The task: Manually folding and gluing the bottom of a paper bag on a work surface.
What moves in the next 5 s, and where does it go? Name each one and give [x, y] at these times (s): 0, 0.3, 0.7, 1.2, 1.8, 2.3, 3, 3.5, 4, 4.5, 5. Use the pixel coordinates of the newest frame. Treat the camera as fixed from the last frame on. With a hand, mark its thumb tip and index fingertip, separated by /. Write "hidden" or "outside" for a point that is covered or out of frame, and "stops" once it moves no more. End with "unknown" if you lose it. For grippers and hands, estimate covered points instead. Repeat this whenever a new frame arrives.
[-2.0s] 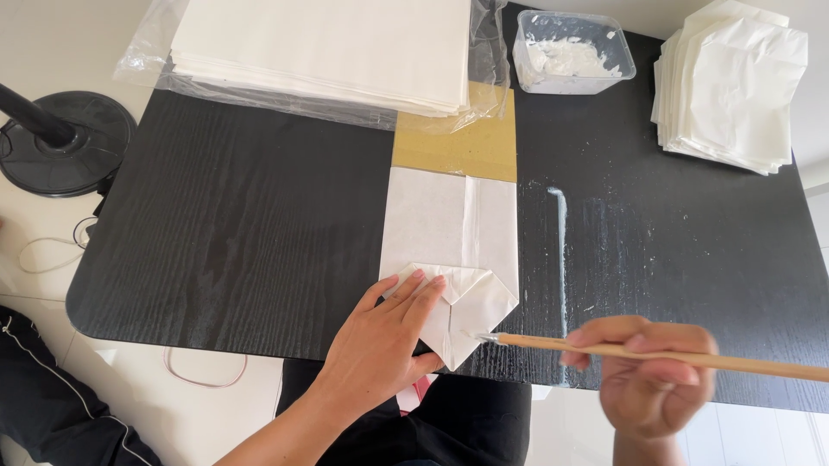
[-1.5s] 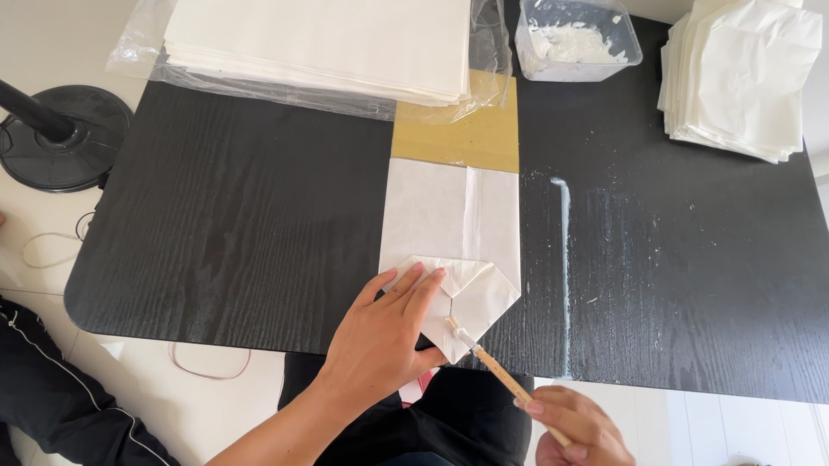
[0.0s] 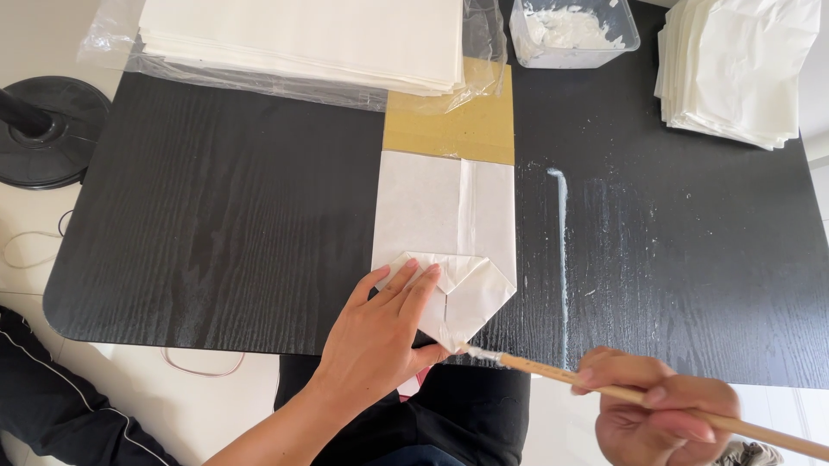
wooden-handled glue brush: [648, 399] [640, 402] [652, 395] [650, 392] [623, 311] [636, 305] [635, 303] [631, 300] [639, 300] [612, 305] [678, 322]
right hand: [695, 423]/[661, 397] [628, 413]/[612, 387] [694, 417]/[662, 388] [653, 411]/[630, 374] [597, 309]/[594, 301] [608, 304]/[605, 298] [595, 301]/[605, 295] [588, 298]/[596, 292] [600, 299]/[609, 298] [586, 305]/[588, 299] [658, 320]/[665, 311]

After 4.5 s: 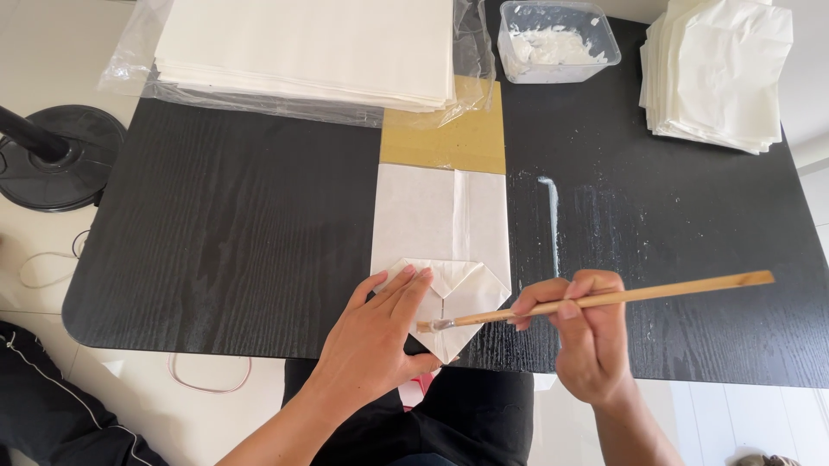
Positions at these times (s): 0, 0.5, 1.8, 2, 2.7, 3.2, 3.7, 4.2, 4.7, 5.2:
wooden-handled glue brush: [593, 302] [658, 317] [603, 342] [598, 340] [631, 352] [630, 354] [622, 359] [617, 368] [603, 343] [609, 344]
left hand: [434, 364]/[426, 277] [434, 365]/[427, 279] [414, 369]/[417, 298] [411, 365]/[417, 297] [413, 376]/[419, 297] [415, 372]/[419, 297] [415, 374]/[418, 298] [411, 370]/[416, 296] [419, 367]/[416, 295] [408, 362]/[416, 294]
right hand: [569, 302]/[571, 296] [640, 316]/[645, 306] [571, 342]/[574, 335] [565, 341]/[568, 333] [609, 349]/[616, 337] [603, 355]/[607, 344] [597, 360]/[599, 352] [593, 367]/[596, 362] [574, 344]/[578, 339] [590, 347]/[592, 338]

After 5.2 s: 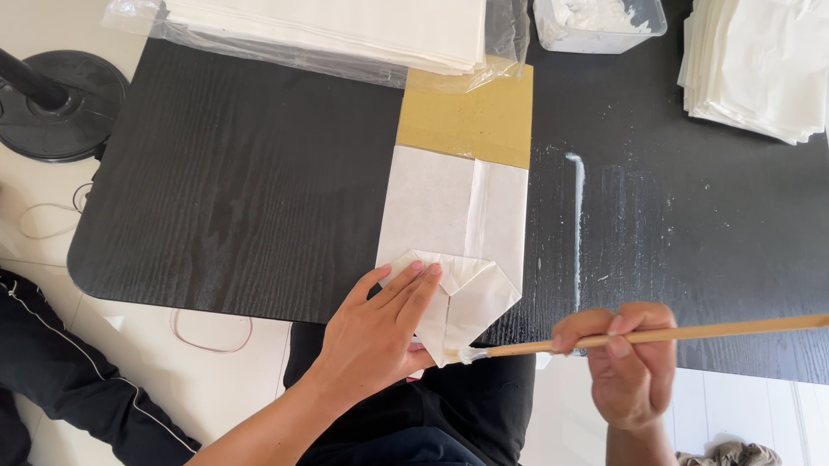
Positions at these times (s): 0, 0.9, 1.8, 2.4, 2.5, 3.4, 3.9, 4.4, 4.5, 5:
wooden-handled glue brush: [637, 337] [649, 356] [634, 343] [621, 332] [638, 336] [677, 351] [639, 333] [682, 392] [679, 414] [644, 438]
right hand: [615, 338]/[619, 329] [645, 354]/[649, 349] [608, 342]/[613, 336] [591, 334]/[594, 325] [602, 336]/[605, 328] [656, 350]/[657, 336] [600, 328]/[605, 321] [671, 386]/[677, 373] [650, 398]/[661, 385] [623, 428]/[623, 413]

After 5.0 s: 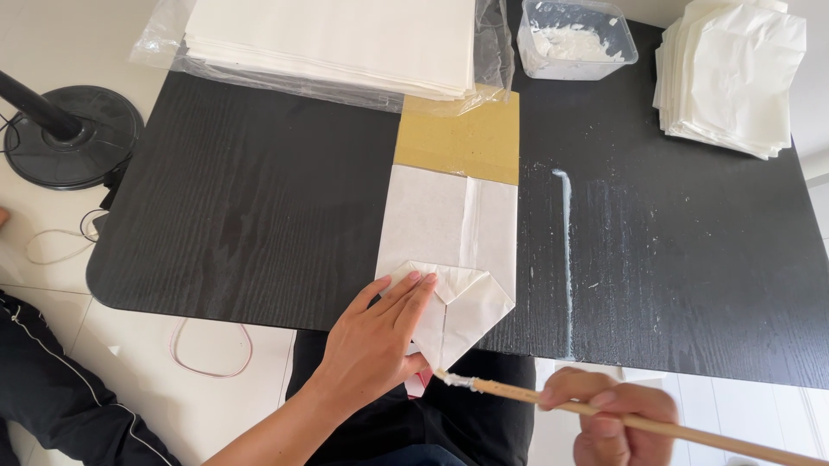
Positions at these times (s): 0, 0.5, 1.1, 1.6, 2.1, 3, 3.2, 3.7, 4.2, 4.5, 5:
wooden-handled glue brush: [628, 421] [601, 368] [638, 382] [625, 422] [619, 363] [655, 372] [620, 354] [664, 366] [647, 357] [626, 361] [646, 375]
right hand: [608, 413]/[608, 399] [559, 361]/[560, 352] [625, 376]/[625, 366] [577, 405]/[578, 396] [576, 352]/[576, 344] [640, 367]/[641, 355] [590, 351]/[589, 343] [652, 364]/[651, 352] [632, 355]/[630, 347] [610, 355]/[610, 349] [634, 372]/[634, 366]

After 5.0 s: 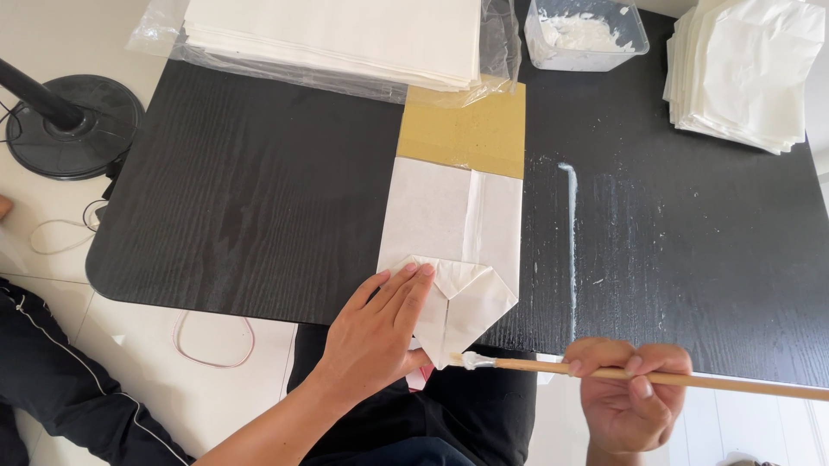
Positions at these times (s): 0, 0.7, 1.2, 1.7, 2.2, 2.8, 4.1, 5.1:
wooden-handled glue brush: [648, 377] [630, 385] [625, 377] [634, 389] [644, 373] [652, 360] [663, 364] [631, 346]
right hand: [635, 374]/[635, 367] [613, 382]/[615, 378] [610, 374]/[610, 369] [617, 383]/[620, 381] [633, 370]/[633, 366] [643, 360]/[643, 349] [661, 362]/[661, 354] [596, 339]/[598, 332]

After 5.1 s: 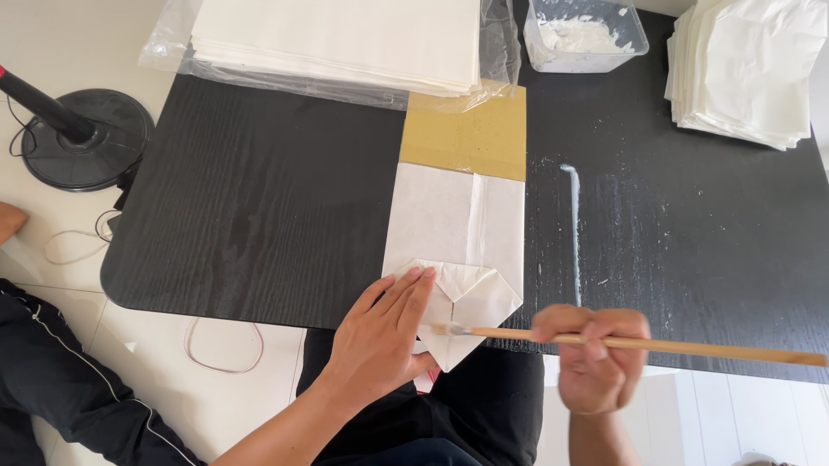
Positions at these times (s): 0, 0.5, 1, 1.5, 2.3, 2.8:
wooden-handled glue brush: [624, 343] [688, 304] [673, 65] [624, 73] stops
white paper bag with folded bottom: [455, 259] [451, 262] [446, 268] [450, 264] [446, 261] [428, 307]
yellow cardboard template: [464, 132] [464, 132] [464, 132] [464, 132] [464, 132] [450, 178]
left hand: [428, 351]/[429, 277] [421, 343]/[432, 275] [429, 338]/[428, 272] [468, 336]/[429, 259] [442, 319]/[441, 310] [403, 375]/[431, 334]
right hand: [593, 337]/[595, 330] [716, 302]/[730, 302] [647, 61]/[649, 54] [607, 77]/[613, 56] [521, 291]/[560, 229] [492, 200]/[516, 170]

